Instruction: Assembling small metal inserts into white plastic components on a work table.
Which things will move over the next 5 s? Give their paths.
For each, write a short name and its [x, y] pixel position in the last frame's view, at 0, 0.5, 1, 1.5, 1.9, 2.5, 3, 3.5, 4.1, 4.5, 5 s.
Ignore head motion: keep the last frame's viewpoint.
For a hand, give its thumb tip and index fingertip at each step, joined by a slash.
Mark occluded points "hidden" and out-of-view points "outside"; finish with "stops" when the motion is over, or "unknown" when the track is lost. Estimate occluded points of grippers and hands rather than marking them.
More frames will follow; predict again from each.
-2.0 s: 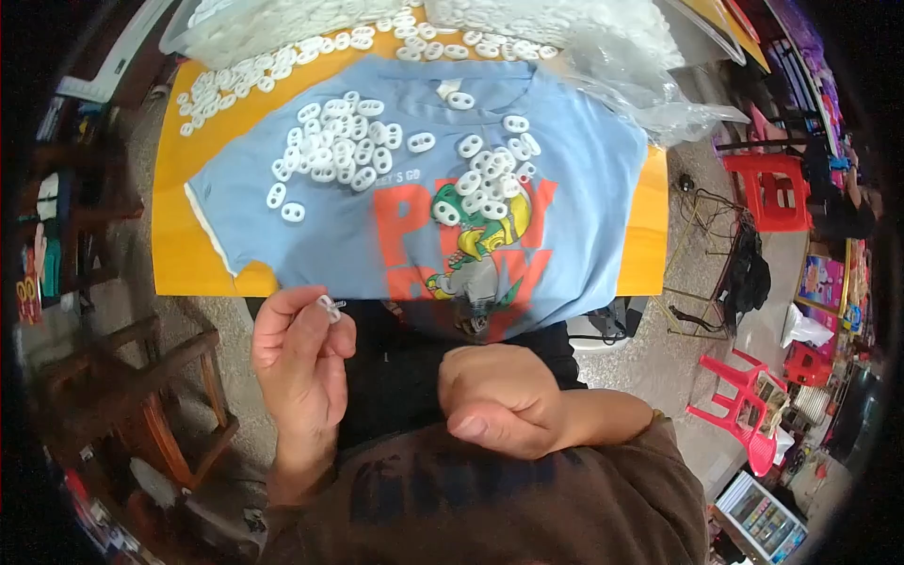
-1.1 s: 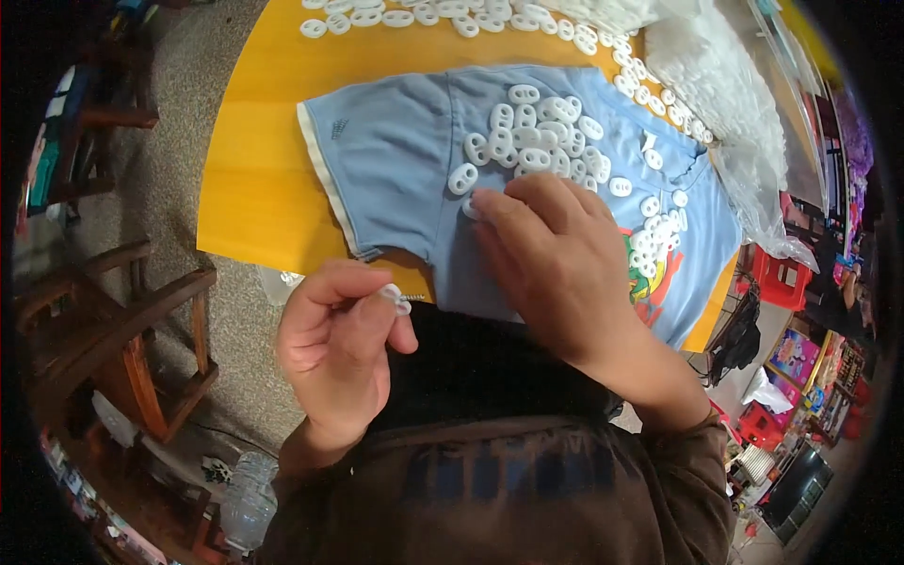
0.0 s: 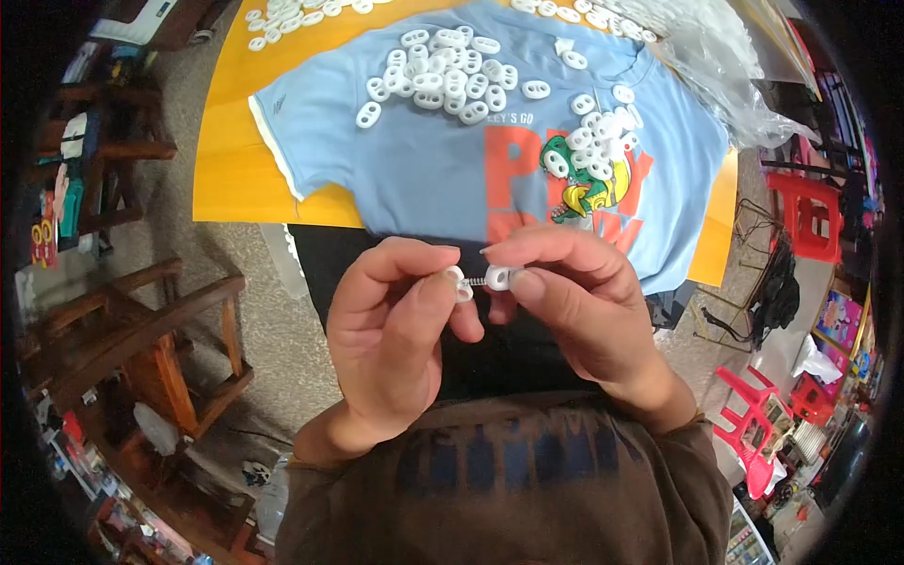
white plastic plunger with spring: [460, 284] [488, 302] [493, 299] [494, 296] [497, 301] [506, 305] [514, 305] [519, 309] [538, 337] [540, 346] [466, 334]
white oval cord-lock shell: [500, 277] [537, 297] [533, 291] [528, 289] [532, 291] [525, 298] [533, 289] [534, 297] [553, 320] [552, 336] [472, 323]
left hand: [436, 281]/[442, 254] [467, 299]/[473, 274] [478, 298]/[480, 274] [478, 296]/[480, 274] [484, 303]/[486, 279] [496, 305]/[499, 281] [497, 322]/[505, 282] [500, 324]/[499, 266] [522, 358]/[500, 304] [528, 373]/[505, 325] [525, 361]/[505, 320]
right hand: [524, 289]/[495, 251] [539, 311]/[533, 265] [547, 301]/[537, 238] [539, 305]/[540, 248] [552, 303]/[550, 263] [536, 310]/[539, 286] [548, 295]/[535, 269] [526, 333]/[528, 271] [550, 380]/[521, 291] [563, 380]/[515, 312] [567, 370]/[521, 306]

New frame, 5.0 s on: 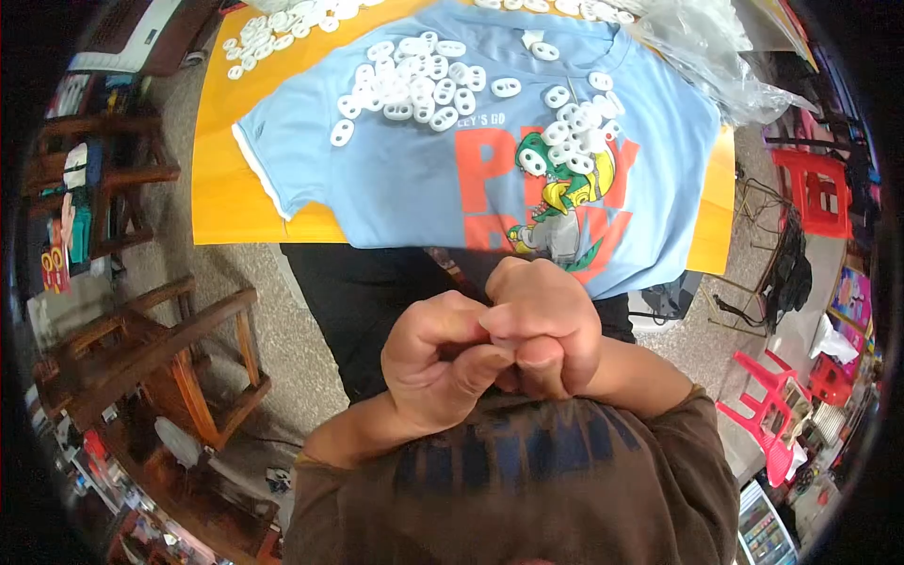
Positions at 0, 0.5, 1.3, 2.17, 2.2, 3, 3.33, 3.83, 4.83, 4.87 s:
white plastic plunger with spring: [445, 341] [396, 332] hidden hidden hidden hidden hidden hidden hidden hidden
white oval cord-lock shell: [446, 333] [396, 325] hidden hidden hidden hidden hidden hidden hidden hidden
left hand: [504, 367]/[481, 327] [377, 332]/[373, 320] [317, 263]/[308, 239] [600, 152]/[609, 130] [602, 153]/[611, 130] [348, 205]/[331, 173] [292, 195]/[281, 168] [292, 193]/[278, 160] [284, 180]/[270, 157] [286, 186]/[272, 167]
right hand: [540, 377]/[489, 314] [458, 368]/[438, 315] [604, 217]/[613, 190] [613, 227]/[626, 203] [613, 227]/[627, 203] [599, 173]/[590, 137] [298, 120]/[272, 107] [292, 121]/[273, 114] [293, 150]/[303, 148] [294, 158]/[302, 155]

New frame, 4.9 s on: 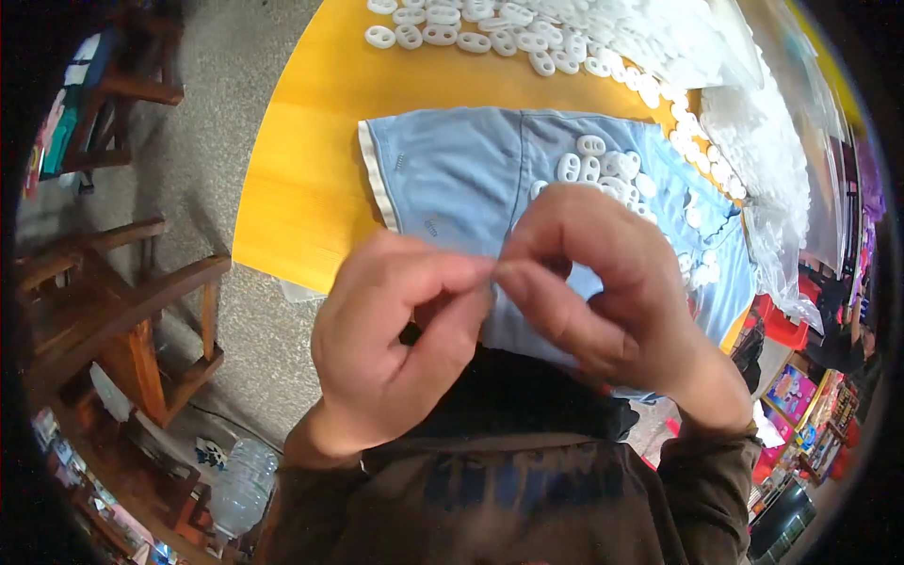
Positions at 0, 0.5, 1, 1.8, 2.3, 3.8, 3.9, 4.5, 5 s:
white plastic cord-lock plunger: hidden hidden [569, 478] [578, 515] [579, 508] [561, 424] [565, 411] [571, 392] [567, 399]
small metal spring: [493, 275] [552, 404] [586, 486] [591, 522] [586, 509] [571, 421] [575, 409] [580, 393] [576, 400]
left hand: [467, 284]/[472, 263] [516, 399]/[532, 389] [560, 485]/[566, 463] [571, 516]/[579, 512] [569, 509]/[577, 507] [552, 423]/[562, 416] [555, 409]/[566, 401] [562, 391]/[570, 380] [555, 399]/[565, 388]
right hand: [516, 274]/[526, 274] [544, 408]/[539, 395] [603, 485]/[589, 479] [603, 522]/[597, 519] [593, 509]/[597, 514] [646, 400]/[662, 392] [657, 366]/[675, 359] [662, 328]/[680, 315] [663, 317]/[678, 316]

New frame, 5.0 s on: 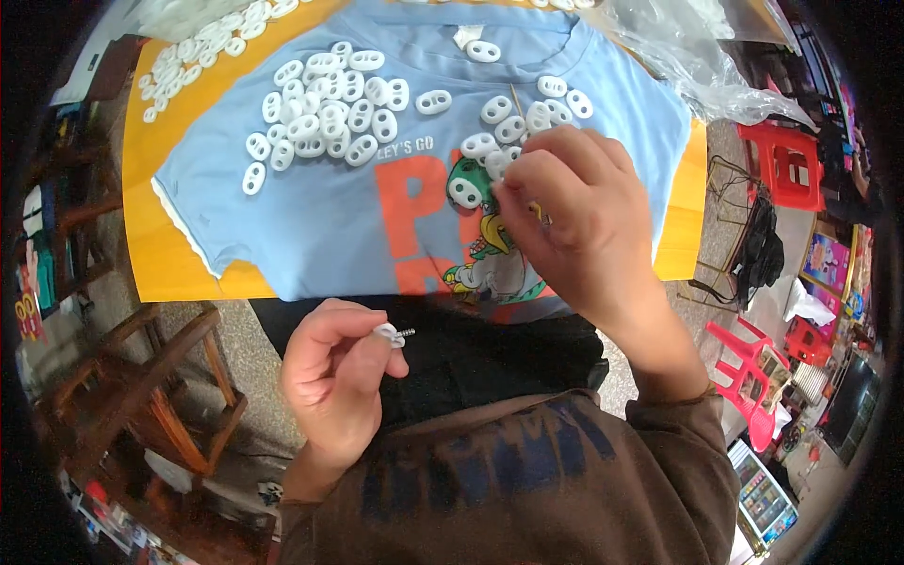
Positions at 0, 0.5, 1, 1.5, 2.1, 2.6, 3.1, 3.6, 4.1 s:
white plastic cord-lock plunger: [388, 335] [369, 342] [367, 378] [401, 437] [391, 444] [386, 455] [411, 489] [499, 515] [549, 477]
small metal spring: [407, 333] [386, 338] [380, 373] [412, 431] hidden hidden hidden [518, 509] [566, 469]
white oval cord-lock shell: hidden hidden hidden hidden hidden hidden [535, 467] [580, 510] [592, 460]
left hand: [377, 338]/[371, 322] [359, 342]/[354, 330] [354, 377]/[349, 369] [389, 442]/[385, 431] [382, 451]/[379, 440] [374, 461]/[373, 449] [397, 498]/[394, 485] [484, 514]/[488, 511] [538, 472]/[542, 468]
right hand: [519, 191]/[525, 177] [503, 174]/[517, 158] [517, 175]/[529, 172] [648, 330]/[650, 313] unknown

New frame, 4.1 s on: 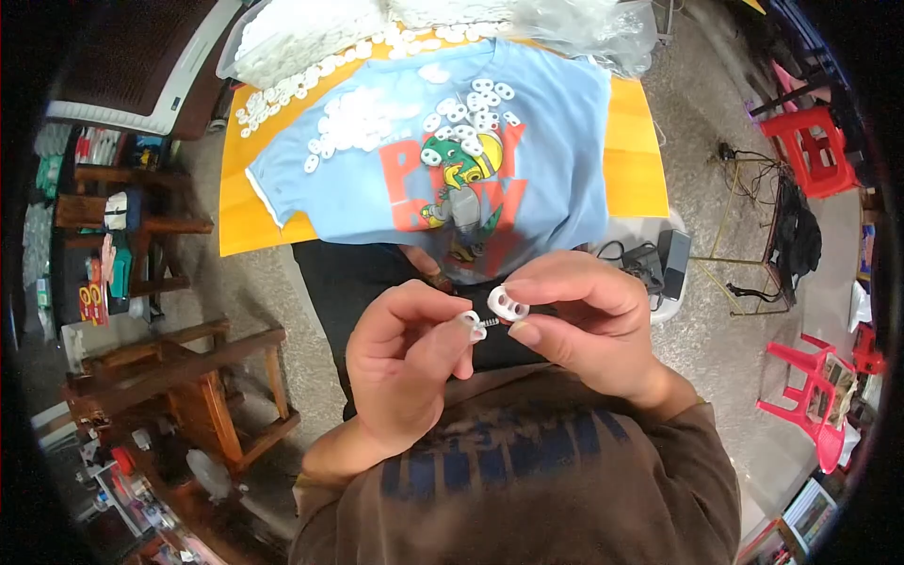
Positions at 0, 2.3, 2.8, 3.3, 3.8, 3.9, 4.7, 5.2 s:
white plastic cord-lock plunger: [472, 326] hidden [473, 311] [486, 320] [499, 338] [480, 346] [495, 335] [500, 344]
white oval cord-lock shell: [508, 304] [502, 299] [490, 301] [494, 304] [504, 319] [483, 331] [496, 318] [505, 329]
right hand: [522, 333]/[515, 296] [509, 322]/[505, 293] [502, 323]/[495, 293] [502, 346]/[497, 294] [499, 358]/[493, 306] [508, 347]/[498, 309] [500, 353]/[500, 307] [504, 358]/[512, 323]

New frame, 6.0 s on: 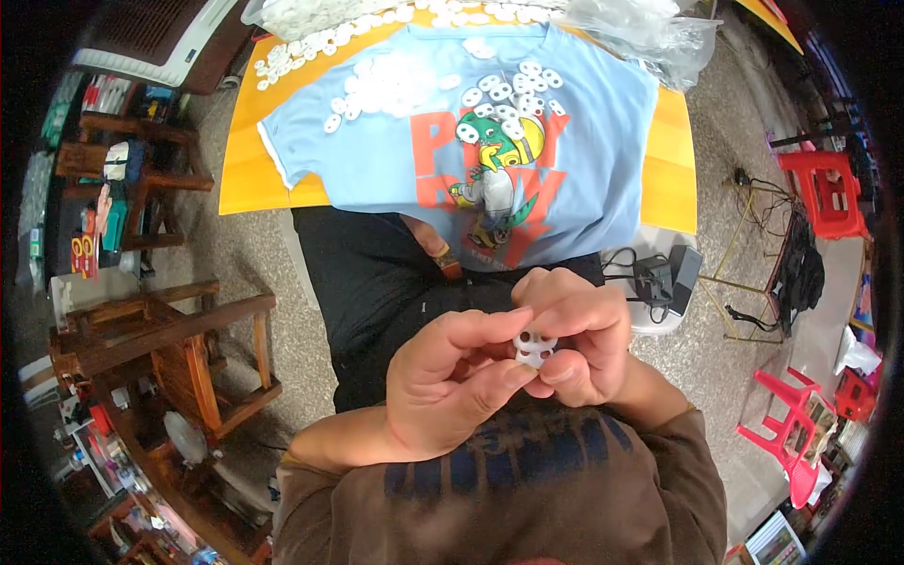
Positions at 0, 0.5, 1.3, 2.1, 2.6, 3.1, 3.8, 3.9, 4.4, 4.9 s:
white plastic cord-lock plunger: [530, 357] [527, 360] [520, 354] [520, 336] [530, 336] [531, 343] [525, 346] [527, 348] [524, 353] hidden
white oval cord-lock shell: [534, 342] [529, 348] [519, 340] [523, 319] [534, 318] [535, 326] [529, 329] [531, 329] [525, 336] [505, 335]
left hand: [519, 375]/[521, 314] [516, 381]/[521, 323] [509, 366]/[503, 310] [513, 355]/[510, 288] [515, 355]/[516, 283] [519, 359]/[520, 294] [521, 364]/[518, 302] [523, 366]/[519, 304] [519, 375]/[519, 311] [507, 364]/[504, 311]
right hand: [548, 388]/[544, 328] [544, 395]/[541, 339] [521, 359]/[536, 333] [532, 333]/[542, 308] [534, 342]/[542, 305] [533, 366]/[542, 313] [533, 372]/[537, 321] [538, 373]/[538, 322] [543, 383]/[533, 330] [521, 373]/[506, 328]

